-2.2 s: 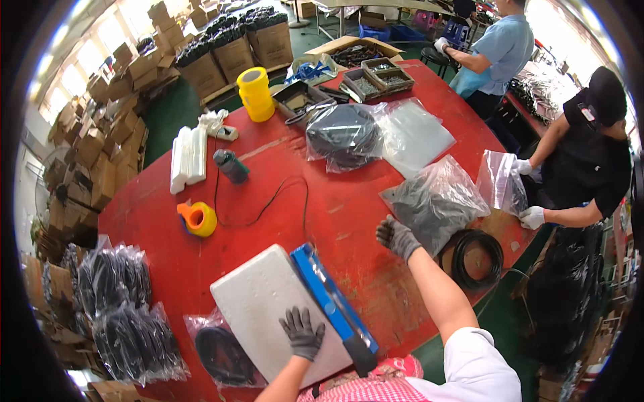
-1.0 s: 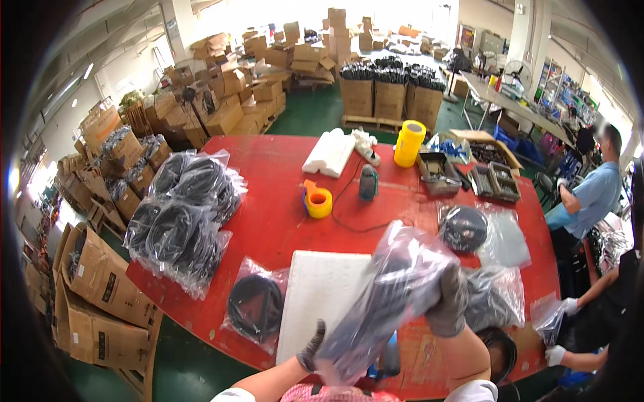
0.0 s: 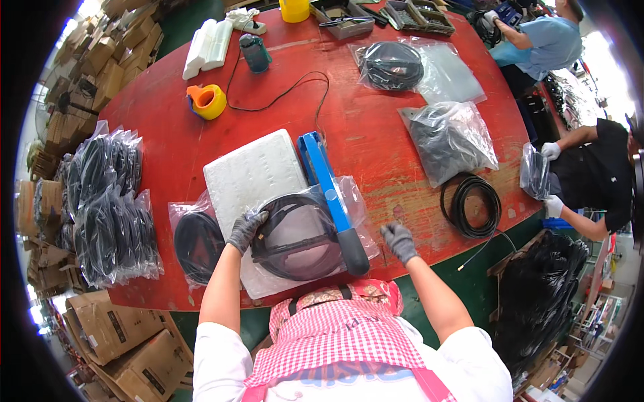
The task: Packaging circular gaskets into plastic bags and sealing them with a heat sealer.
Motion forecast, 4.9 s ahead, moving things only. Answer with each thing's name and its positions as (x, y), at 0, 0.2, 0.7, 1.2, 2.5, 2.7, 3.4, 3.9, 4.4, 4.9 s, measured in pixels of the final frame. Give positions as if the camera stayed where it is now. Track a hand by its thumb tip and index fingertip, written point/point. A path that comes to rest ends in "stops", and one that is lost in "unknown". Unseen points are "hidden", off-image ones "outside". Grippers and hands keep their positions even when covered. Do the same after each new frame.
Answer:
bagged black coil: (297, 237) (294, 238) (281, 227) (284, 225) (280, 224) (282, 222) (200, 249) (105, 235) stops
left hand: (266, 215)/(264, 213) (263, 216)/(262, 215) (249, 205)/(246, 206) (246, 205)/(231, 200) (301, 239)/(300, 245) (299, 237)/(302, 246) (185, 256)/(185, 253) (132, 246)/(108, 234) (134, 251)/(109, 237) (166, 227)/(155, 220)
right hand: (379, 229)/(385, 229) (347, 184)/(355, 166) (324, 244)/(333, 215) (342, 252)/(337, 241) (349, 252)/(339, 243) (349, 248)/(340, 239) (388, 234)/(386, 228) (398, 228)/(395, 224) (396, 239)/(392, 235) (416, 228)/(412, 230)

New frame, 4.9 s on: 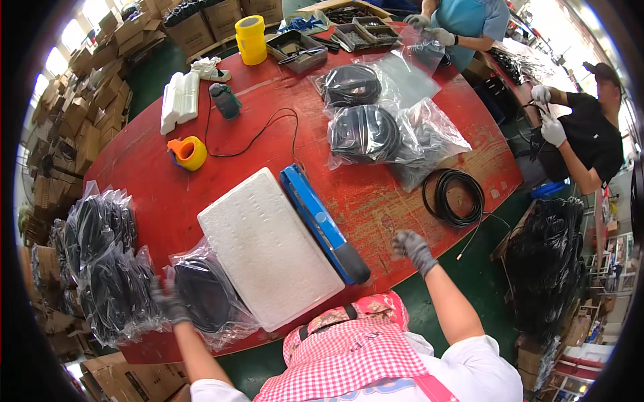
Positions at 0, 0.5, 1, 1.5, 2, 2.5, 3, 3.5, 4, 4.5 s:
bagged black coil: (363, 134) (363, 134) (367, 131) (287, 311) (294, 255) (287, 257) (287, 258) (287, 256) (286, 255) (286, 263)
left hand: (169, 280)/(157, 274) (298, 302)/(288, 296) (308, 281)/(315, 275) (253, 325)/(254, 311) (261, 247)/(265, 250) (251, 250)/(255, 254) (253, 251)/(256, 254) (255, 250)/(256, 254) (256, 251)/(257, 252) (256, 262)/(259, 262)
right hand: (402, 232)/(400, 235) (405, 149)/(399, 157) (387, 82)/(378, 88) (361, 304)/(376, 313) (372, 259)/(377, 273) (335, 281)/(337, 247) (342, 272)/(337, 252) (340, 269)/(336, 252) (342, 271)/(337, 251) (350, 252)/(347, 227)

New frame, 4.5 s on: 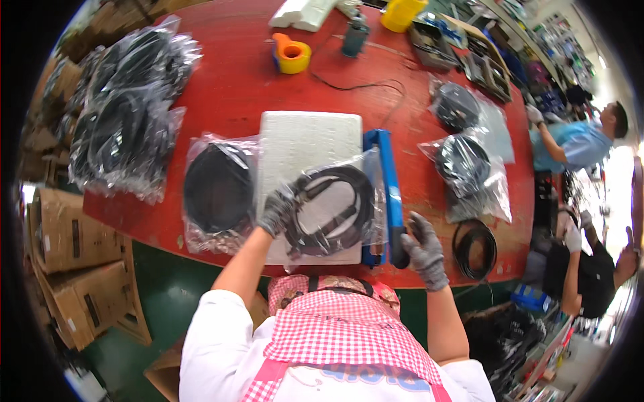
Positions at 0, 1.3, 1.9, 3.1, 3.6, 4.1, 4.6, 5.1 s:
bagged black coil: (329, 210) (212, 183) stops
bagged black coil: (463, 163) (443, 166) (486, 131) (325, 211) (332, 198) (323, 189) (330, 186) (329, 186)
left hand: (304, 191)/(303, 193) (312, 239)/(305, 213) (327, 227)/(326, 218) (293, 201)/(293, 194) (301, 192)/(301, 183) (297, 177)/(297, 168) (327, 247)/(325, 241) (337, 210)/(335, 214)
right hand: (405, 238)/(415, 216) (495, 186)/(493, 194) (499, 147)/(499, 141) (414, 251)/(410, 258) (383, 240)/(403, 217) (377, 246)/(387, 227) (380, 245)/(388, 227) (383, 243)/(390, 226)

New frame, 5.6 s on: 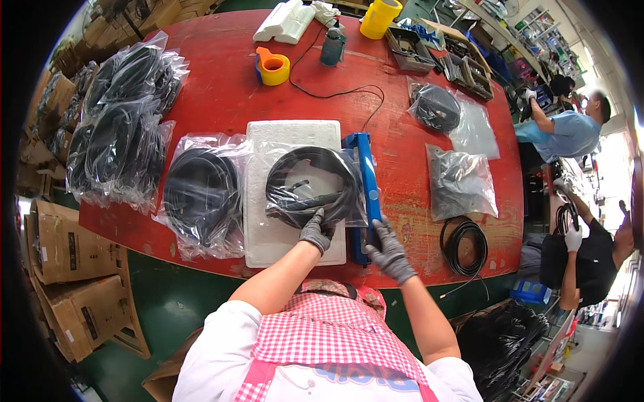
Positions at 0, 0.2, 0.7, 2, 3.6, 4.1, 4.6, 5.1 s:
bagged black coil: (312, 187) (307, 184) (239, 173) (192, 190) stops
bagged black coil: (437, 107) (437, 107) (437, 107) (437, 107) (455, 120) (309, 262) (319, 201) (312, 202)
left hand: (322, 207)/(320, 210) (319, 205)/(318, 207) (209, 187)/(215, 177) (192, 226)/(174, 212) (287, 246)/(313, 251) (273, 253)/(278, 256) (285, 193)/(283, 188) (281, 198)/(278, 190)
right hand: (373, 244)/(378, 220) (439, 219)/(439, 203) (451, 234)/(444, 226) (458, 137)/(453, 138) (461, 94)/(463, 89) (367, 295)/(365, 300) (379, 239)/(379, 244) (350, 248)/(361, 228)

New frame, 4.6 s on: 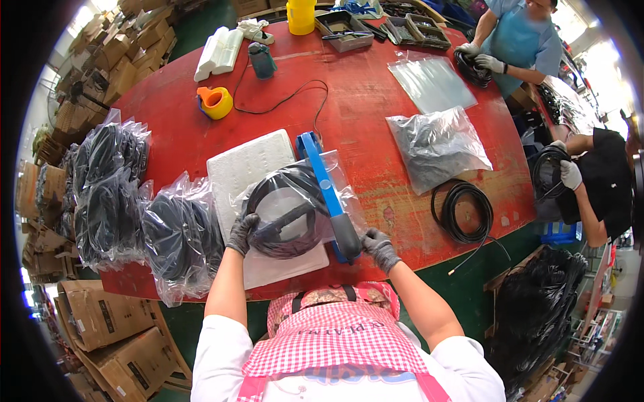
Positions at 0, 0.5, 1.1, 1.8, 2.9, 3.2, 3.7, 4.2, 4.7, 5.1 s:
bagged black coil: (288, 212) (285, 215) (283, 216) (282, 215) (262, 225) (263, 226) (268, 225) (267, 231) (271, 227) (279, 219)
large clear bag of dark parts: (438, 145) (438, 145) (438, 145) (438, 145) (438, 145) (427, 154) (463, 100) (437, 60) (396, 86) (396, 86)
left hand: (255, 215)/(254, 210) (251, 221)/(250, 214) (252, 221)/(249, 213) (247, 219)/(247, 215) (228, 226)/(237, 232) (233, 224)/(242, 228) (237, 223)/(243, 229) (235, 232)/(241, 233) (241, 226)/(246, 228) (249, 225)/(249, 222)
right hand: (358, 232)/(361, 236) (327, 250)/(332, 228) (330, 249)/(330, 242) (328, 248)/(330, 245) (453, 163)/(447, 170) (474, 161)/(463, 160) (490, 74)/(491, 66) (426, 79)/(423, 70) (370, 157)/(375, 148) (351, 280)/(350, 278)

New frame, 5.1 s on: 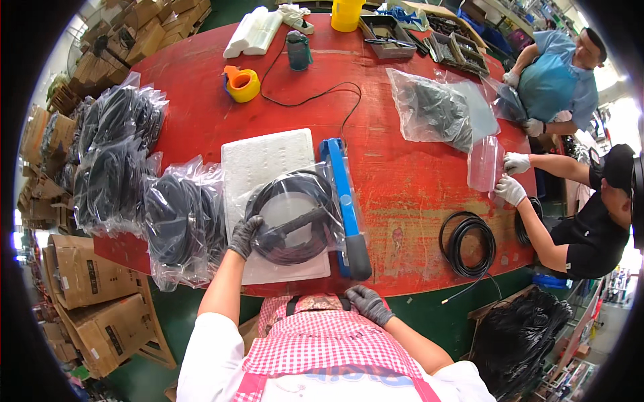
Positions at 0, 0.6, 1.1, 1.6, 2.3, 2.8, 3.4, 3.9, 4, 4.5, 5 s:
bagged black coil: (290, 217) (275, 248) (160, 233) (176, 217) (161, 215) (182, 227) (157, 116) (148, 104) (147, 102) (141, 114) (141, 114)
bagged black coil: hidden hidden hidden hidden (203, 233) (181, 239) (167, 127) hidden hidden hidden hidden
left hand: (259, 218)/(260, 214) (253, 276)/(253, 269) (165, 276)/(167, 266) (170, 264)/(173, 272) (155, 235)/(145, 222) (178, 253)/(157, 223) (166, 127)/(158, 110) (167, 102)/(159, 91) (170, 95)/(162, 86) (195, 302)/(198, 296) (178, 335)/(178, 331)
right hand: (349, 292)/(349, 290) (306, 272)/(314, 261) (202, 235)/(209, 223) (205, 218)/(223, 203) (229, 303)/(233, 302) (227, 245)/(206, 243) (181, 126)/(171, 120) (207, 170)/(200, 181) (212, 200)/(207, 210) (241, 273)/(238, 276) (148, 289)/(152, 292)

